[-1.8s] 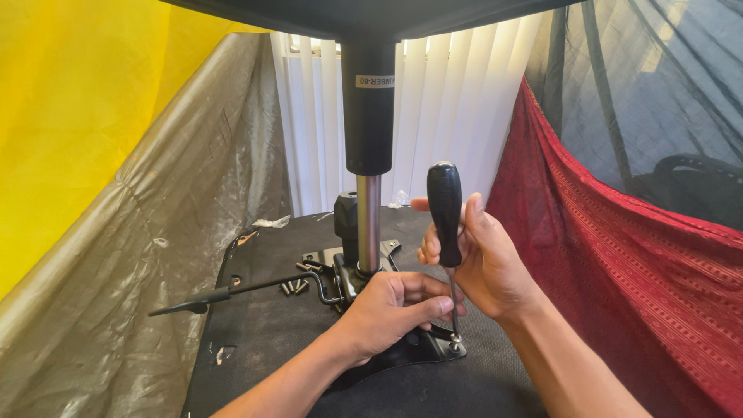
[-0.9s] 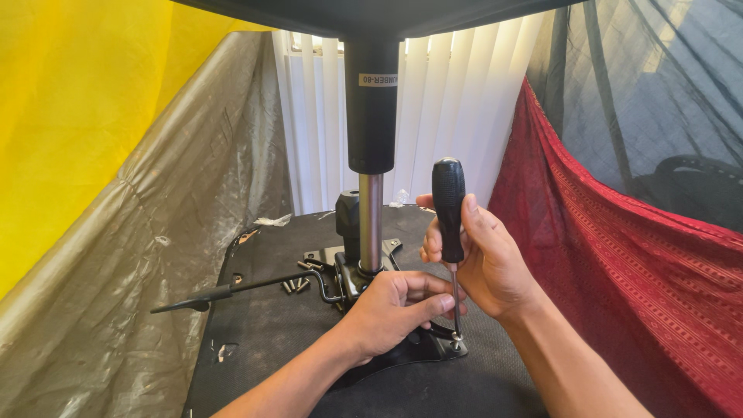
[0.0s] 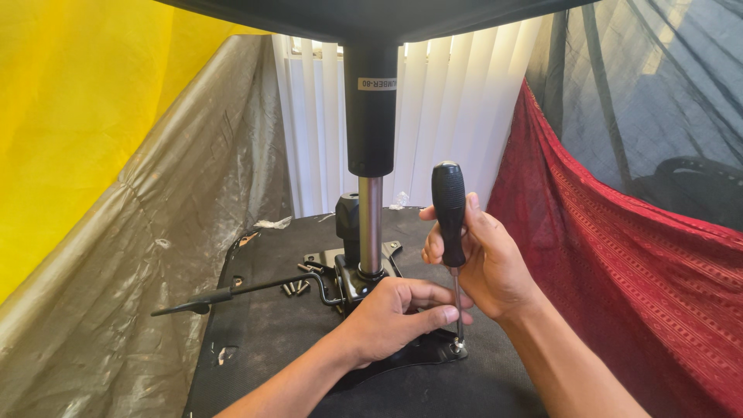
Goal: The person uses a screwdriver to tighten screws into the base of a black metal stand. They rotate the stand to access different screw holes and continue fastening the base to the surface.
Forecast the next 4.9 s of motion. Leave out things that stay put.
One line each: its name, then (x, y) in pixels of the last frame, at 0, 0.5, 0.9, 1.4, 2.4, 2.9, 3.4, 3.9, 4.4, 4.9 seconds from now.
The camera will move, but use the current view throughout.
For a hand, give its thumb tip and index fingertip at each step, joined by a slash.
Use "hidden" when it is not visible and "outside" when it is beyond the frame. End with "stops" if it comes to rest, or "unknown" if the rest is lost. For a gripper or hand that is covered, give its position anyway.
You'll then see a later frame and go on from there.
black-handled screwdriver: (452, 239) (456, 238) (463, 237) (469, 238) (467, 237) (466, 237) (472, 237) (464, 237) (492, 237) (515, 232)
small silver screw: (459, 346) (457, 346) (456, 346) (457, 345) (458, 343) (460, 344) (456, 342) (459, 342) (459, 343) (450, 331)
left hand: (454, 313)/(468, 305) (461, 315)/(457, 308) (457, 315)/(460, 314) (455, 317)/(458, 307) (457, 316)/(466, 310) (460, 322)/(465, 314) (461, 319)/(459, 316) (459, 317)/(463, 313) (450, 354)/(464, 311) (451, 322)/(452, 296)
right hand: (477, 197)/(427, 215) (481, 195)/(426, 216) (484, 197)/(436, 209) (507, 185)/(455, 216) (499, 188)/(442, 196) (498, 189)/(451, 206) (510, 183)/(457, 201) (510, 184)/(444, 195) (501, 187)/(471, 200) (532, 180)/(505, 199)

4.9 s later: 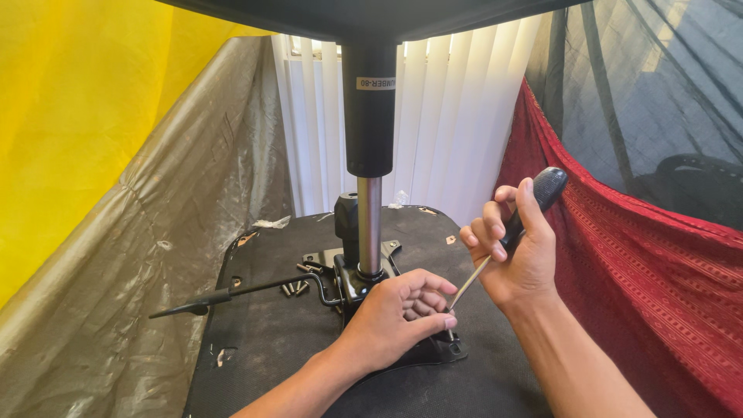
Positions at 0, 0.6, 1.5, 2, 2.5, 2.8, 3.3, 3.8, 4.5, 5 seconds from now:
black-handled screwdriver: (514, 231) (518, 236) (498, 238) (490, 239) (461, 231) (497, 232) (508, 244) (522, 268) (516, 260) (464, 225)
small silver screw: (449, 331) (440, 320) (295, 292) hidden hidden hidden hidden hidden hidden hidden
left hand: (451, 322)/(452, 296) (437, 303)/(433, 305) (287, 310)/(287, 280) (291, 312)/(285, 290) (277, 328)/(265, 301) (269, 325)/(204, 316) (260, 311)/(212, 290) (247, 282)/(228, 262) (256, 279)/(236, 254) (239, 282)/(214, 287)
right hand: (531, 180)/(504, 198) (537, 188)/(514, 207) (506, 189)/(489, 209) (490, 190)/(473, 211) (442, 240)/(456, 247) (481, 240)/(503, 233) (485, 246)/(486, 255) (495, 264)/(498, 263) (497, 257)/(519, 249) (449, 232)/(452, 223)

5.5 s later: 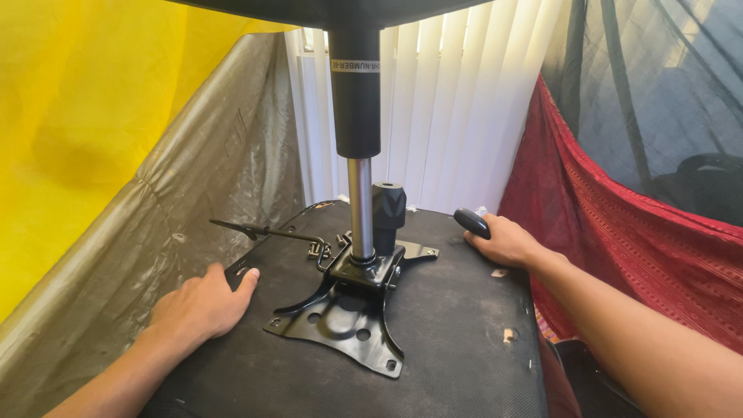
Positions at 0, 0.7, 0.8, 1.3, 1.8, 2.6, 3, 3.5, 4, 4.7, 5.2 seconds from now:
black-handled screwdriver: (484, 231) (551, 265) (556, 273) (571, 309) (575, 320) (503, 237) (514, 243) (540, 269) (535, 284) (529, 277) (508, 206)
black office chair with metal plate and column: (363, 268) (365, 248) (364, 249) (364, 262) (363, 264) (373, 268) (370, 273) stops
left hand: (251, 273)/(214, 281) (290, 226)/(271, 218) (293, 225)/(277, 219) (310, 229)/(298, 222) (312, 228)/(303, 222) (269, 272)/(246, 247) (252, 279)/(193, 260) (257, 263)/(228, 239) (263, 255)/(244, 228) (258, 253)/(246, 231) (262, 261)/(251, 244)
right hand: (468, 236)/(481, 230) (525, 265)/(547, 249) (530, 274)/(550, 260) (550, 314)/(577, 305) (545, 319)/(584, 316) (494, 244)/(511, 239) (502, 250)/(515, 251) (525, 272)/(549, 277) (525, 284)/(554, 289) (516, 275)/(531, 265) (492, 160)/(479, 179)

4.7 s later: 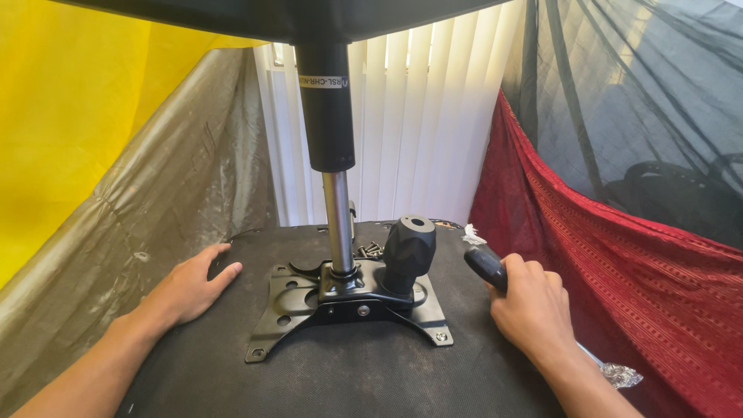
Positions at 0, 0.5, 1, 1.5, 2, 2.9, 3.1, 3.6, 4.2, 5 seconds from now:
black-handled screwdriver: (503, 281) (477, 213) (476, 237) (480, 235) (470, 237) (464, 239) (465, 239) (459, 242) (464, 242) (458, 242)
left hand: (236, 268)/(224, 246) (240, 275)/(229, 258) (305, 242)/(303, 240) (322, 246)/(324, 248) (328, 234)/(319, 259) (445, 304)/(452, 299) (445, 306)/(451, 300) stops
right hand: (490, 280)/(504, 269) (460, 170)/(450, 188) (508, 184)/(469, 199) (519, 185)/(475, 199) (485, 188)/(476, 204) (464, 193)/(464, 202) (464, 193)/(462, 202) (494, 187)/(444, 203) (509, 181)/(445, 204) (496, 180)/(446, 200)

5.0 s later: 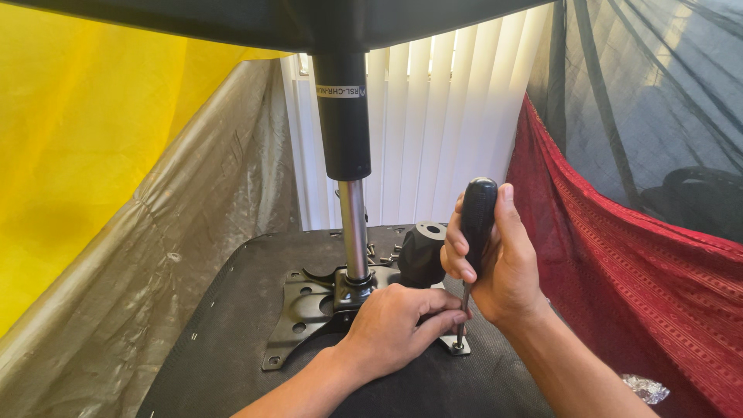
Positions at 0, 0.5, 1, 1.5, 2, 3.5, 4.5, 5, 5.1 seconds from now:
left hand: (460, 317)/(461, 313) (460, 318)/(461, 314) (463, 317)/(457, 311) (437, 277)/(434, 285) (362, 208)/(362, 196) (388, 136)/(376, 156) (461, 285)/(455, 272) (465, 320)/(472, 302) (462, 316)/(471, 302)
right hand: (513, 187)/(461, 208) (514, 188)/(465, 209) (515, 185)/(456, 212) (507, 186)/(459, 220) (504, 185)/(460, 229) (501, 188)/(459, 233) (509, 189)/(441, 208) (506, 192)/(447, 214) (506, 194)/(449, 210)

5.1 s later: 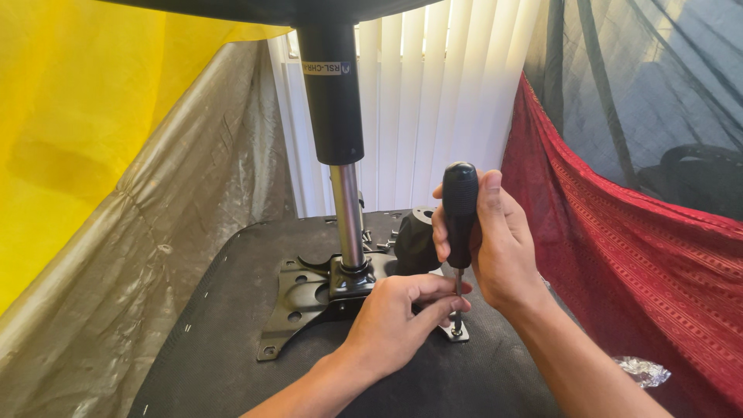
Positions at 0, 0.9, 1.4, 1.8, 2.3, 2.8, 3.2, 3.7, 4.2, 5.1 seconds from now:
left hand: (456, 303)/(466, 289) (457, 303)/(466, 291) (451, 302)/(460, 294) (378, 242)/(372, 231) (370, 239)/(361, 255) (371, 241)/(360, 249) stops
right hand: (500, 177)/(441, 196) (495, 170)/(440, 192) (502, 169)/(461, 186) (506, 167)/(438, 178) (511, 168)/(439, 194) (510, 167)/(448, 190) (514, 165)/(443, 188) (502, 174)/(454, 192) (504, 175)/(453, 190) (511, 178)/(457, 192)

